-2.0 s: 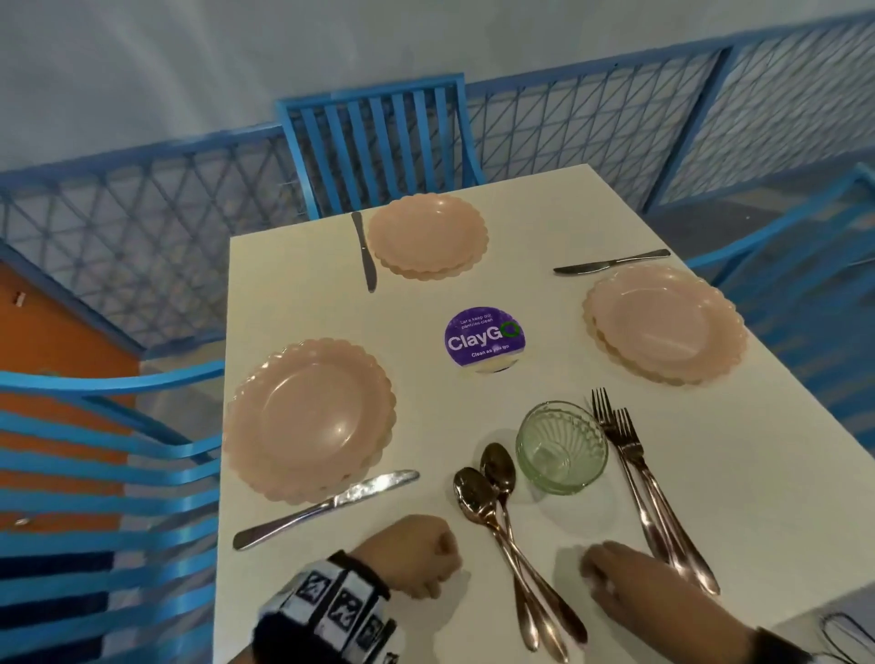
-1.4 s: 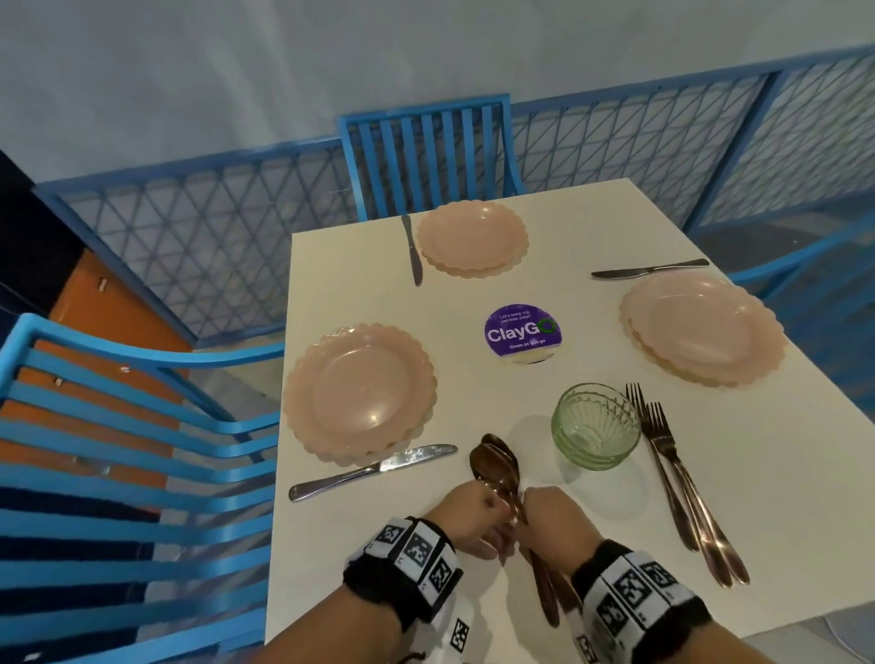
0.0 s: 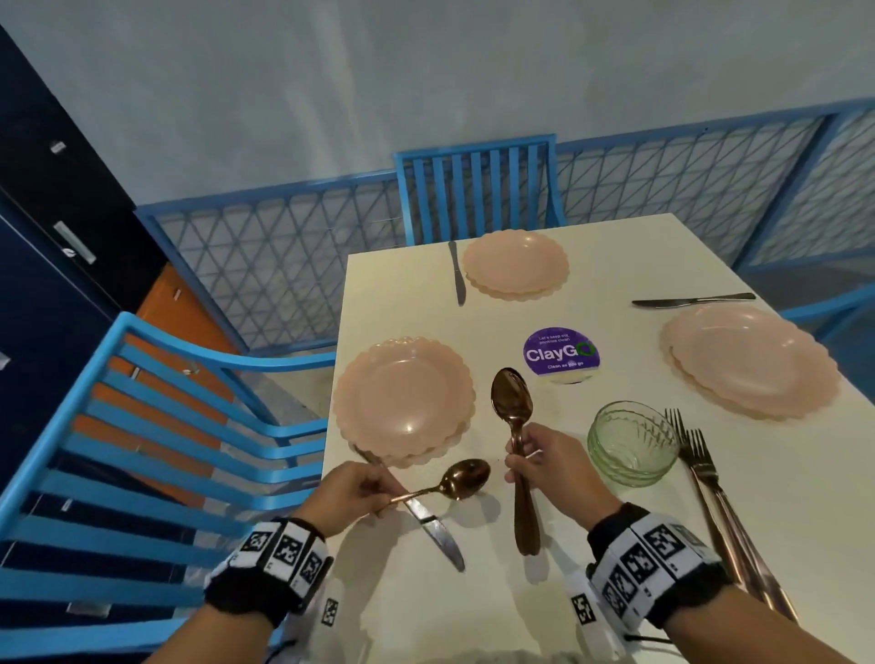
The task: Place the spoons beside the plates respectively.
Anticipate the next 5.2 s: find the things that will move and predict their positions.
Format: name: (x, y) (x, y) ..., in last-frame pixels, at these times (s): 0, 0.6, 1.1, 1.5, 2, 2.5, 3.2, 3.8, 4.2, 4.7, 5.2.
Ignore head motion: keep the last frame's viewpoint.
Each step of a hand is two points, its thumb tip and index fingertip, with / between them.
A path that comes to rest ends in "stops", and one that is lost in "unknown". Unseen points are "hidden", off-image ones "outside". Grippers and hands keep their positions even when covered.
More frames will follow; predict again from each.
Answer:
silver table knife: (413, 507) (413, 498) (415, 481) (416, 483) (417, 479) (419, 479) (418, 477) (417, 474) (409, 472) stops
copper spoon: (417, 493) (411, 549) (406, 513) (411, 500) (417, 497) (417, 498) (418, 494) (417, 491) (407, 488) (399, 489) (398, 491)
left hand: (389, 501)/(405, 498) (400, 523)/(402, 514) (375, 564)/(387, 527) (370, 561)/(388, 525) (378, 545)/(396, 521) (395, 489)/(403, 487) (398, 484)/(406, 484) (400, 480)/(407, 478) (389, 477)/(400, 474) (380, 481)/(391, 472) (370, 476)/(383, 461)
right hand: (508, 457)/(510, 456) (504, 460)/(504, 457) (496, 454)/(496, 452) (492, 452)/(493, 449) (492, 448)/(492, 445) (493, 452)/(493, 448) (495, 451)/(495, 449) (494, 454)/(494, 452) stops

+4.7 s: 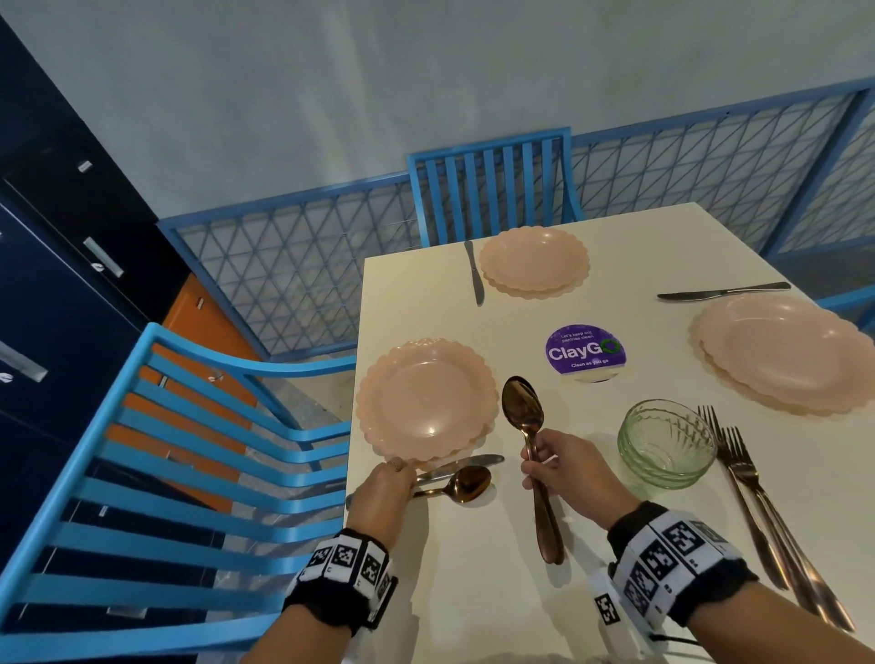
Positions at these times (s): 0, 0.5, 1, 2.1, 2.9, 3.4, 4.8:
silver table knife: (427, 476) (428, 474) (430, 474) (430, 474) (387, 493) stops
copper spoon: (424, 493) (423, 495) (423, 495) (423, 492) (382, 509) stops
copper spoon: (535, 467) (536, 468) (535, 470) (534, 470) (532, 467) (554, 441) (818, 262)
copper spoon: (535, 470) (536, 471) (535, 473) (534, 473) (532, 469) (552, 443) (757, 256)
left hand: (405, 485)/(415, 476) (395, 480)/(407, 465) (395, 481)/(408, 466) (391, 516)/(404, 504) (440, 441)/(442, 438) (551, 412)/(559, 423) (757, 236)/(754, 241)
right hand: (522, 460)/(524, 458) (525, 461)/(524, 460) (523, 461)/(523, 460) (522, 464)/(522, 461) (522, 460)/(522, 457) (543, 431)/(546, 427) (806, 256)/(791, 257)

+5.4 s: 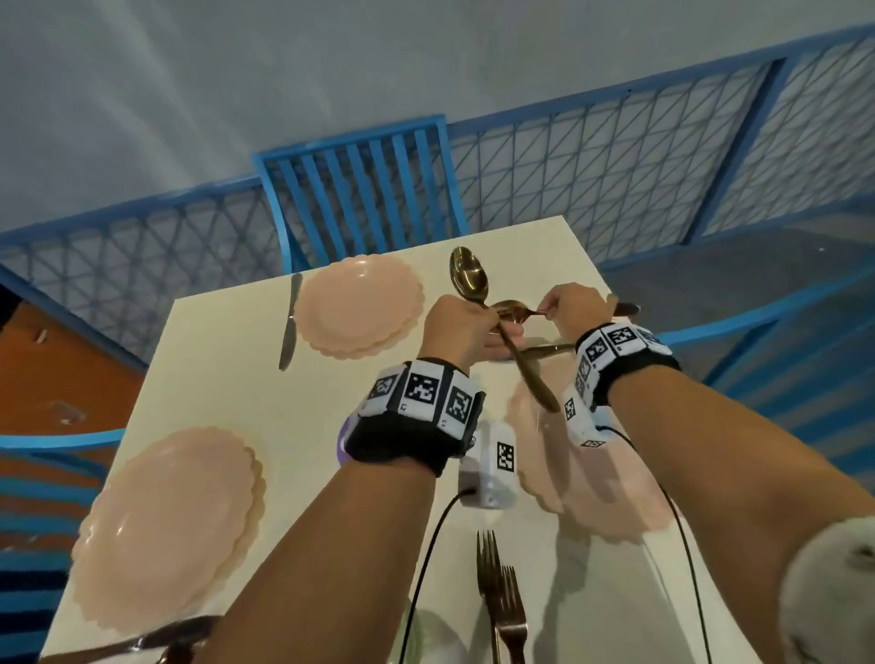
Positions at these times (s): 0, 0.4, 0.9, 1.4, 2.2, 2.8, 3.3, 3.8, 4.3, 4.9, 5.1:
copper spoon: (561, 311) (549, 318) (547, 329) (550, 333) stops
copper spoon: (500, 330) (494, 332) (490, 335) (487, 344) (487, 350) (487, 349) (425, 375) hidden hidden hidden hidden
left hand: (494, 313)/(504, 320) (487, 312)/(488, 313) (483, 312)/(489, 316) (479, 321)/(483, 323) (480, 327)/(485, 326) (480, 329)/(488, 328) (412, 346)/(429, 345) unknown
right hand: (557, 305)/(541, 310) (542, 320)/(530, 322) (544, 328)/(529, 327) (549, 335)/(537, 330) (551, 336)/(541, 328) (536, 319)/(530, 312) (571, 412)/(561, 400) unknown

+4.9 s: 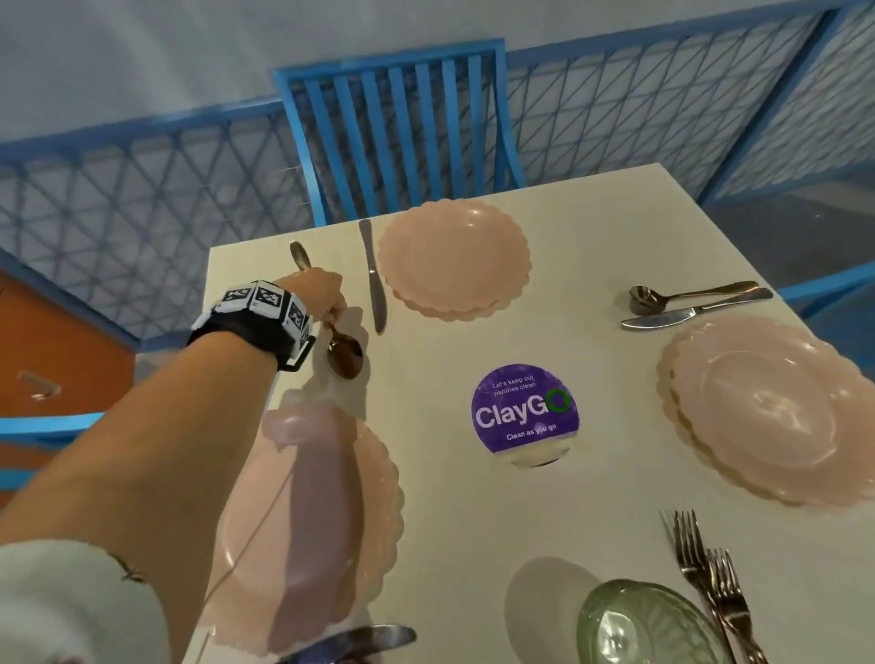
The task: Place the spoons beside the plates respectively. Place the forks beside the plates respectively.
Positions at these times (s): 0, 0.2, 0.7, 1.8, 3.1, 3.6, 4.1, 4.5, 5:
bunch of copper forks: (719, 591) (719, 591) (719, 591) (719, 591) (719, 591) (719, 591) (719, 591) (722, 645) (709, 658)

